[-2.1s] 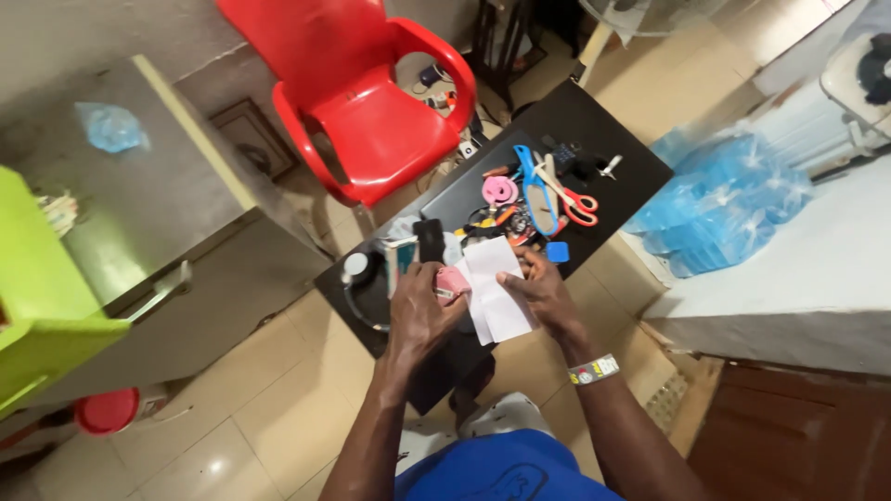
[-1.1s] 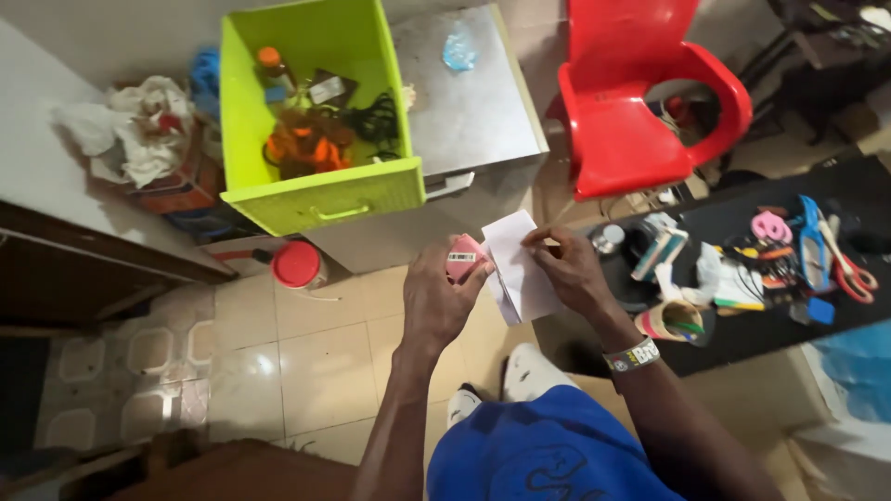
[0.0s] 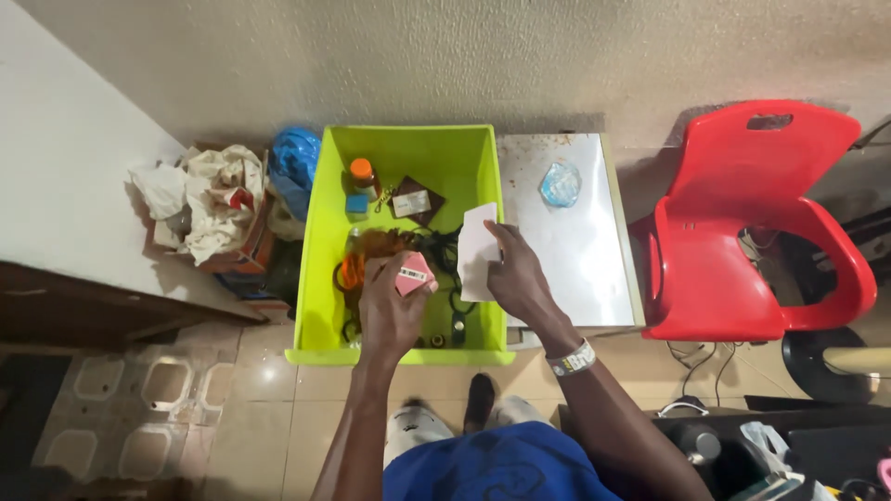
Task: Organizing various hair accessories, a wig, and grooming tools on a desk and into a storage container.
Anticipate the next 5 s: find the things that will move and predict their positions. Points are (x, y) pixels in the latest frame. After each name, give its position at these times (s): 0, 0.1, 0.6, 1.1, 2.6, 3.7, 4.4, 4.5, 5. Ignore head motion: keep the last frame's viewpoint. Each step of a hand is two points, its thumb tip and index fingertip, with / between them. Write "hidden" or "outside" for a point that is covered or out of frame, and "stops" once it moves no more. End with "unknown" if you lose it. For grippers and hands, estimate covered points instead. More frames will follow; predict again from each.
small pink box with barcode: (414, 274) (411, 261) (423, 235) (439, 234) (465, 187) (465, 187) hidden hidden hidden
folded white paper: (477, 253) (471, 246) (464, 269) (455, 286) (455, 286) (455, 286) hidden hidden hidden
left hand: (433, 284)/(410, 255) (430, 270)/(408, 240) (434, 254)/(428, 221) (445, 259)/(442, 222) (464, 205)/(463, 181) outside outside outside outside
right hand: (495, 266)/(488, 221) (489, 258)/(484, 215) (464, 261)/(472, 245) (435, 239)/(447, 222) (468, 204)/(484, 191) outside outside outside outside

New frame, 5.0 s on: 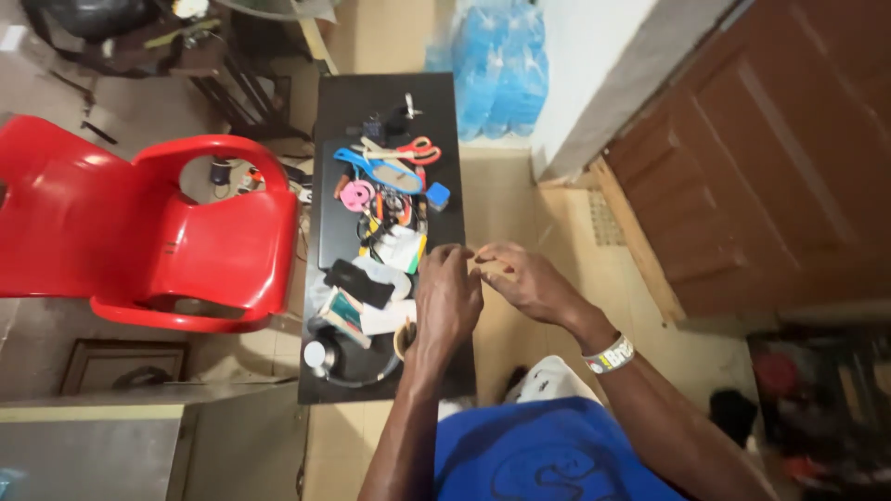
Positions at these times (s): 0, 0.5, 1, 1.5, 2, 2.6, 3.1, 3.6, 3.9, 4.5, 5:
blue foot file: (381, 170) (381, 170) (381, 170) (381, 170) (357, 157) (363, 161) (386, 160) (394, 161) (398, 165) (399, 185) (441, 297)
red-handled scissors with cream sticks: (405, 153) (405, 153) (405, 153) (405, 153) (378, 152) (392, 155) (398, 159) (406, 150) (405, 135) (398, 123) (437, 255)
left hand: (475, 272)/(468, 253) (478, 190)/(467, 176) (490, 146)/(476, 136) (438, 136)/(428, 138) (386, 156)/(368, 154) (376, 162)/(364, 164) (387, 151)/(373, 156) (390, 154)/(372, 155) (393, 157)/(379, 157) (401, 179)/(383, 185) (452, 296)/(438, 312)
right hand: (487, 277)/(482, 256) (484, 188)/(473, 182) (492, 132)/(481, 132) (442, 130)/(432, 125) (396, 152)/(384, 137) (391, 147)/(383, 136) (387, 149)/(384, 146) (377, 148)/(387, 151) (374, 131)/(383, 134) (369, 130)/(374, 135) (472, 269)/(457, 268)

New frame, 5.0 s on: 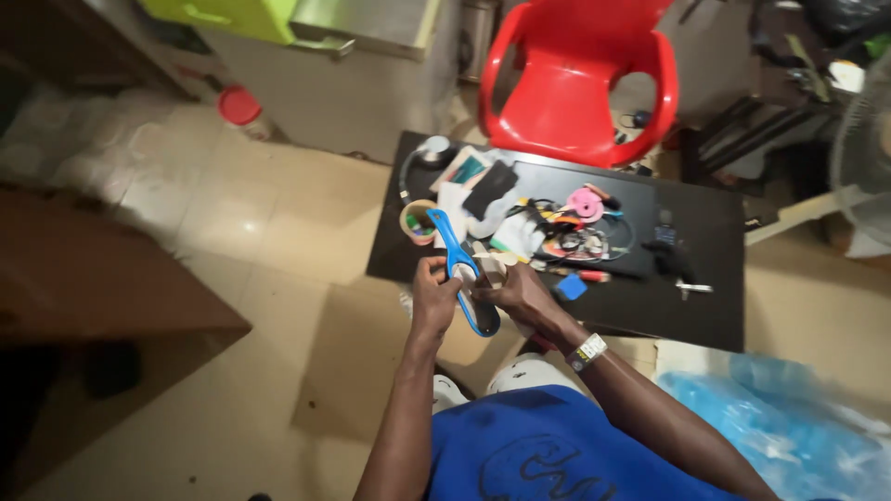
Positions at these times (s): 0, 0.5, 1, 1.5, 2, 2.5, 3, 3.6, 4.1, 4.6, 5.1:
blue foot file: (464, 274) (346, 290) (280, 228) (209, 75) outside outside outside outside outside outside outside
red-handled scissors with cream sticks: (501, 270) (378, 282) (307, 209) (245, 68) outside outside outside outside outside outside outside
left hand: (459, 279)/(449, 263) (339, 289)/(329, 279) (271, 221)/(261, 215) (198, 68)/(190, 58) outside outside outside outside outside outside outside
right hand: (475, 294)/(481, 283) (353, 305)/(358, 291) (271, 226)/(268, 218) (195, 64)/(207, 66) outside outside outside outside outside outside outside

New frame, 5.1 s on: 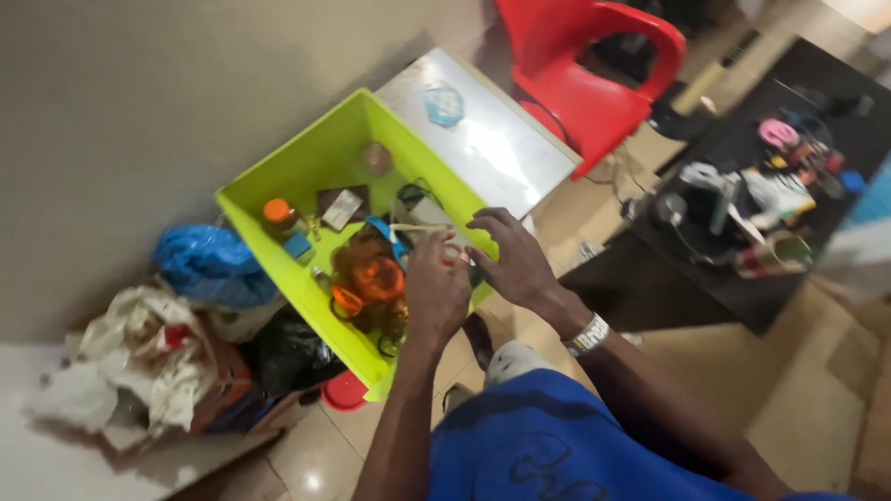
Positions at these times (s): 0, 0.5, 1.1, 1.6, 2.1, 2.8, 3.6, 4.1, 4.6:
orange band: hidden hidden hidden hidden hidden hidden hidden (838, 203) (879, 177)
left hand: (465, 256)/(452, 233) (634, 331)/(636, 310) (875, 390)/(876, 371) outside outside/(890, 281) outside (855, 194)/(845, 186) (848, 193)/(834, 187) outside/(859, 161)
right hand: (468, 252)/(472, 226) (651, 331)/(658, 313) (873, 392)/(874, 377) outside outside (869, 225)/(859, 221) (825, 194)/(809, 172) (832, 186)/(829, 178) (884, 178)/(874, 173)

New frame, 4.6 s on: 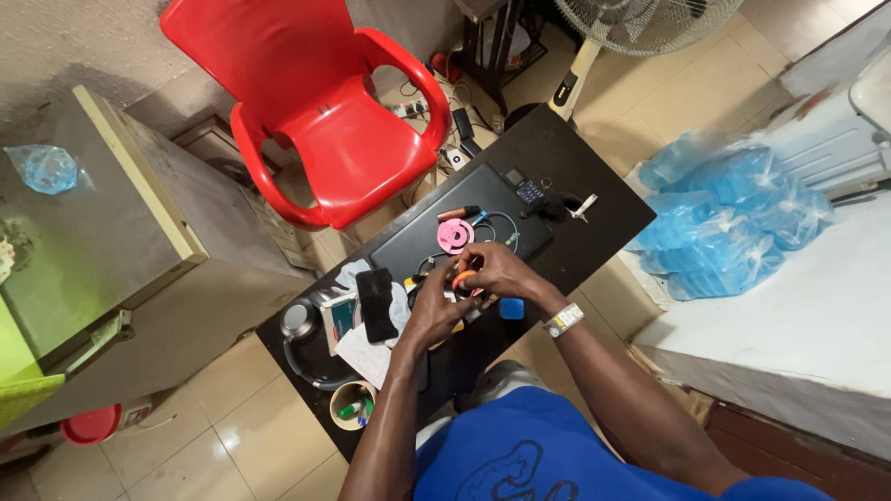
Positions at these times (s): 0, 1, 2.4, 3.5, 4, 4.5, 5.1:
round pink ring light: (455, 235) (452, 235) (438, 291) (425, 302) (424, 300) (444, 293) (408, 285)
orange band: (464, 280) (414, 305) (411, 298) hidden hidden hidden (371, 304)
light blue cable: (498, 224) (498, 224) (498, 224) (503, 224) (475, 242) (451, 229) (448, 297)
black hair tie: hidden hidden hidden hidden (495, 252) (489, 252) (449, 308)
left hand: (477, 300)/(453, 255) (424, 308)/(427, 301) (434, 295)/(434, 284) (417, 304)/(421, 294) (418, 302)/(422, 291) (430, 300)/(439, 283) (393, 296)/(402, 275)
right hand: (464, 283)/(464, 273) (456, 256)/(450, 221) (449, 282)/(439, 274) (491, 262)/(490, 252) (493, 246)/(496, 242) (480, 236)/(474, 232) (443, 264)/(422, 283)

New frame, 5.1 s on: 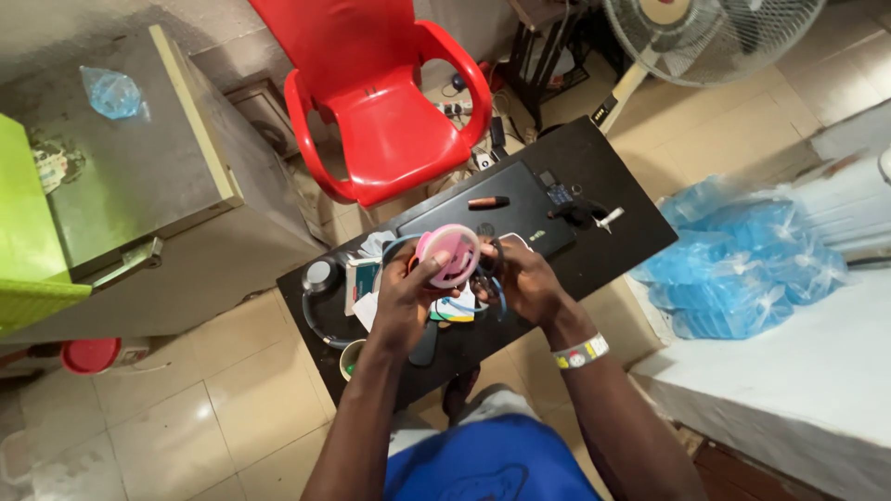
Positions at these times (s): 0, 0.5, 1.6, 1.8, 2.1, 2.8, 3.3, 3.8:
round pink ring light: (448, 256) (428, 257) outside outside outside (294, 284) (344, 252) (325, 256)
orange band: (415, 263) (391, 274) hidden hidden hidden hidden hidden hidden
light blue cable: (480, 278) (367, 247) outside outside outside (205, 277) (259, 259) (242, 270)
black hair tie: (484, 285) (452, 270) outside outside (122, 326) (396, 267) (442, 242) hidden
left hand: (440, 259)/(448, 244) (419, 270)/(425, 254) outside outside outside/(16, 357) (286, 307)/(308, 271) (340, 268)/(347, 248) (325, 272)/(327, 249)
right hand: (489, 242)/(464, 257) (448, 265)/(436, 255) outside outside (99, 305)/(134, 362) (393, 242)/(362, 270) (426, 231)/(409, 248) (403, 301)/(406, 268)

